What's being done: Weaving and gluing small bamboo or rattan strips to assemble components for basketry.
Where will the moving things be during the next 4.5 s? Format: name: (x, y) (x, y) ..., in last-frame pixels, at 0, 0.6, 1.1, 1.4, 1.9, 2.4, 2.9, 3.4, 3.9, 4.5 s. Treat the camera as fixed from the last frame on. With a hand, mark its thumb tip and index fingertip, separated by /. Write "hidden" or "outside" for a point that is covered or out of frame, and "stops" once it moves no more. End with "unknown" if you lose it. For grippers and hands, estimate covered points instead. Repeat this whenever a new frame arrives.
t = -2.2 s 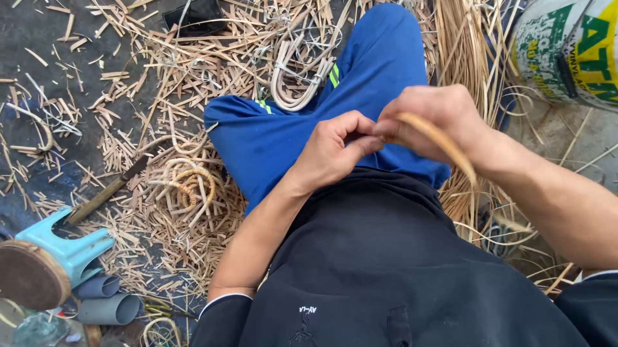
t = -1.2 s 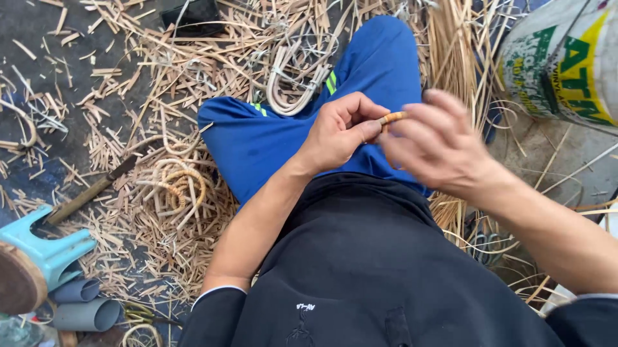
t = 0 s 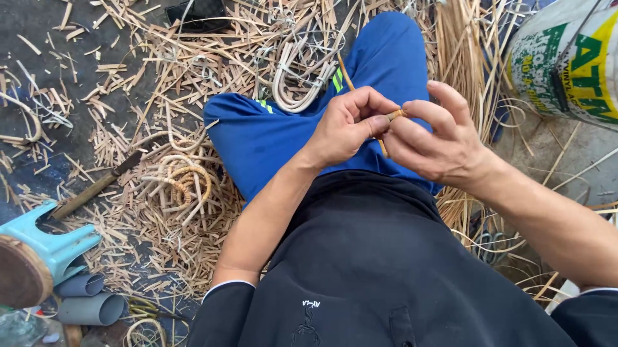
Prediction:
U-shaped rattan cane handle: (396, 115) (405, 113) (409, 136) (411, 133) (403, 115) (387, 97) (378, 148) (360, 120) (349, 116) (359, 119)
thin orange rattan binding strip: (381, 145) (390, 162) (394, 114) (385, 108) (418, 119) (468, 151) (476, 122) (472, 141) (352, 136) (342, 102)
left hand: (388, 118)/(395, 110) (384, 119)/(390, 111) (386, 139)/(385, 133) (387, 133)/(396, 124) (378, 123)/(383, 114) (367, 128)/(367, 113) (348, 167)/(351, 160) (347, 138)/(351, 124) (342, 129)/(337, 116) (334, 129)/(336, 120)
right hand: (392, 133)/(387, 134) (396, 149)/(388, 140) (396, 108)/(394, 109) (390, 107)/(393, 120) (511, 18)/(492, 28) (375, 137)/(378, 124) (362, 183)/(371, 181) (365, 153)/(365, 145) (370, 143)/(361, 153) (345, 91)/(342, 80)

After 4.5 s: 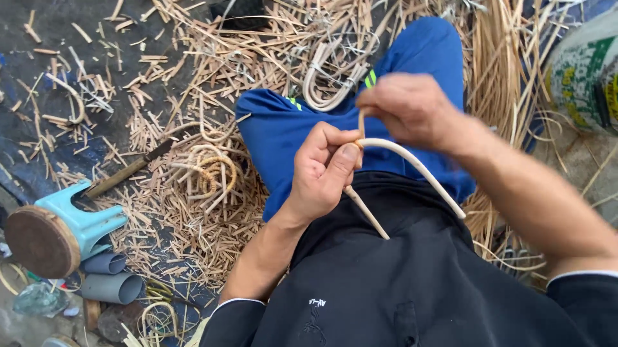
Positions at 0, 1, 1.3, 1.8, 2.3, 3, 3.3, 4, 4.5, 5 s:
U-shaped rattan cane handle: (377, 143) (366, 148) (356, 138) (358, 145) (354, 137) (352, 140) (347, 139) (345, 142) (338, 199) (349, 148)
thin orange rattan binding strip: (362, 123) (357, 126) (346, 155) (355, 131) (345, 155) (343, 153) (339, 157) (335, 159) (337, 144) (345, 126)
left hand: (352, 150)/(355, 141) (340, 153)/(346, 144) (335, 145)/(338, 140) (334, 152)/(339, 143) (331, 142)/(338, 132) (330, 143)/(333, 137) (323, 145)/(327, 139) (322, 145)/(329, 137) (325, 142)/(330, 134) (332, 151)/(335, 144)
right hand: (366, 113)/(364, 103) (362, 108)/(360, 114) (382, 200)/(362, 176) (363, 120)/(362, 126) (365, 196)/(356, 176) (379, 203)/(359, 184) (357, 178)/(343, 166) (350, 188)/(343, 172) (346, 167)/(348, 154) (355, 110)/(352, 107)

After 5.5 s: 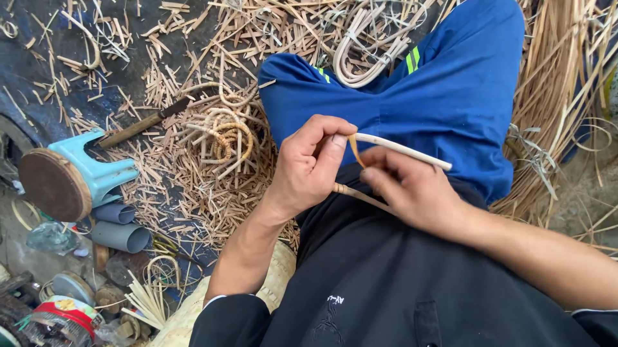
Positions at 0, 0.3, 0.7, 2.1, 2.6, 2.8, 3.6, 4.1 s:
U-shaped rattan cane handle: (366, 138) (364, 146) (366, 135) (385, 113) (378, 161) (393, 158) (386, 177) (386, 178)
thin orange rattan binding strip: (355, 152) (364, 123) (354, 144) (378, 111) (391, 128) (388, 153) (397, 182) (394, 180)
left hand: (342, 135)/(350, 128) (349, 142)/(352, 136) (346, 135)/(351, 130) (367, 115)/(371, 112) (376, 128)/(381, 126) (378, 153)/(382, 148) (385, 180)/(392, 171) (386, 180)/(394, 168)
right hand: (366, 174)/(361, 162) (374, 118)/(370, 110) (365, 168)/(363, 153) (400, 145)/(400, 130) (412, 131)/(412, 110) (404, 141)/(400, 132) (409, 179)/(400, 180) (407, 174)/(404, 174)

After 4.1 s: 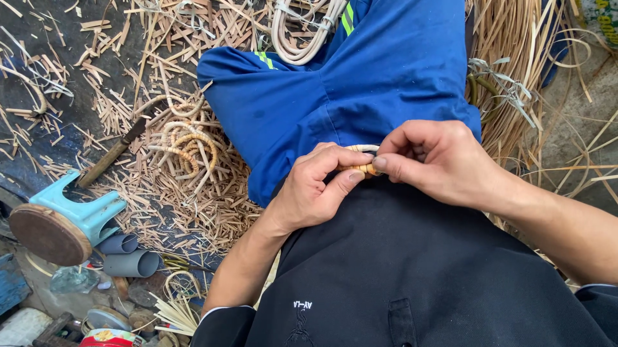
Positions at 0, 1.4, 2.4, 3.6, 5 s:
U-shaped rattan cane handle: (361, 170) (348, 139) (368, 136) (370, 111) (373, 180)
thin orange rattan binding strip: (370, 170) (369, 173) (368, 150) hidden (360, 154)
left hand: (359, 173)/(365, 159) (357, 176)/(363, 158) (361, 149)/(363, 129) (360, 138)/(365, 119) (352, 159)/(349, 147)
right hand: (383, 160)/(383, 159) (373, 171)/(382, 158) (375, 159)/(383, 171) (373, 132)/(374, 134) (374, 157)/(384, 153)

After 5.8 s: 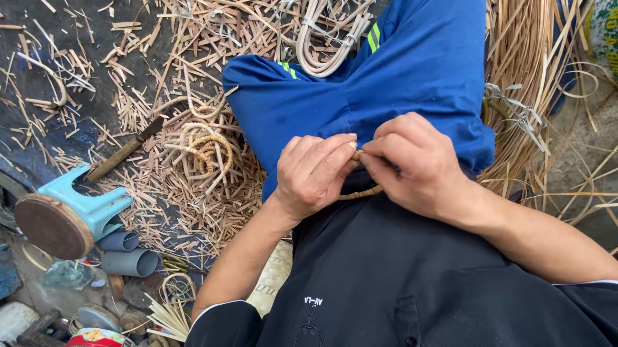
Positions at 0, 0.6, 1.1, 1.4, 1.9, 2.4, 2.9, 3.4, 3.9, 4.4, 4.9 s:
U-shaped rattan cane handle: (372, 191) (383, 192) (379, 157) (378, 187) (387, 181) (371, 191) (355, 194) (384, 213) (380, 208) (376, 202) (372, 197)
thin orange rattan binding strip: (357, 154) (357, 170) (359, 147) (359, 143) (356, 148) (346, 160) hidden hidden hidden hidden hidden
left hand: (353, 157)/(352, 142) (358, 172)/(349, 160) (342, 160)/(348, 146) (340, 158)/(345, 146) (350, 156)/(349, 140) (341, 164)/(344, 155) (348, 178)/(348, 175) (371, 214)/(373, 203) (376, 201)/(369, 198) (378, 193)/(366, 193) (386, 218)/(372, 190)
right hand: (363, 157)/(371, 151) (365, 160)/(373, 162) (361, 155)/(368, 126) (361, 154)/(360, 120) (364, 135)/(361, 138) (355, 158)/(358, 156) (379, 196)/(388, 176) (383, 206)/(408, 211) (391, 215)/(424, 214) (394, 199)/(392, 192) (393, 204)/(391, 193)

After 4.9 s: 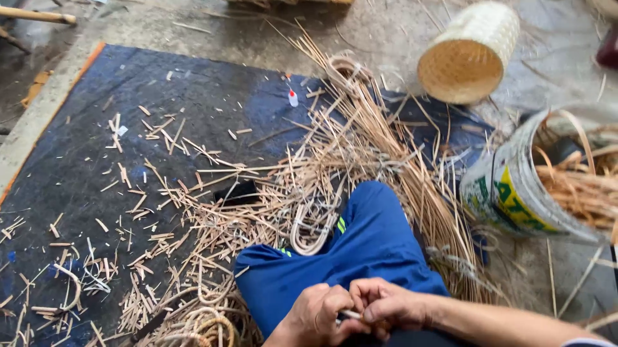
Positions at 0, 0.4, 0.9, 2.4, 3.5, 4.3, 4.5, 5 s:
U-shaped rattan cane handle: (350, 314) (365, 331) (362, 315) (345, 284) (309, 225) (264, 242) (296, 243) (326, 240)
thin orange rattan binding strip: hidden hidden hidden (322, 254) (317, 255) (228, 264) (265, 257) (296, 247)
brass-handled scissors: (417, 243) (417, 243) (417, 243) (417, 243) (417, 243) (417, 243) (388, 224) (406, 242)
left hand: (366, 331)/(349, 305) (352, 309)/(348, 304) (361, 330)/(353, 322) (322, 270)/(310, 247) (310, 272)/(313, 258) (235, 270)/(238, 260) (265, 267)/(260, 260) (297, 264)/(290, 256)
right hand: (367, 316)/(362, 310) (354, 314)/(362, 302) (373, 339)/(389, 339) (335, 268)/(333, 263) (324, 247)/(317, 247) (388, 262)/(395, 259) (388, 251)/(393, 251) (433, 271)/(430, 258)

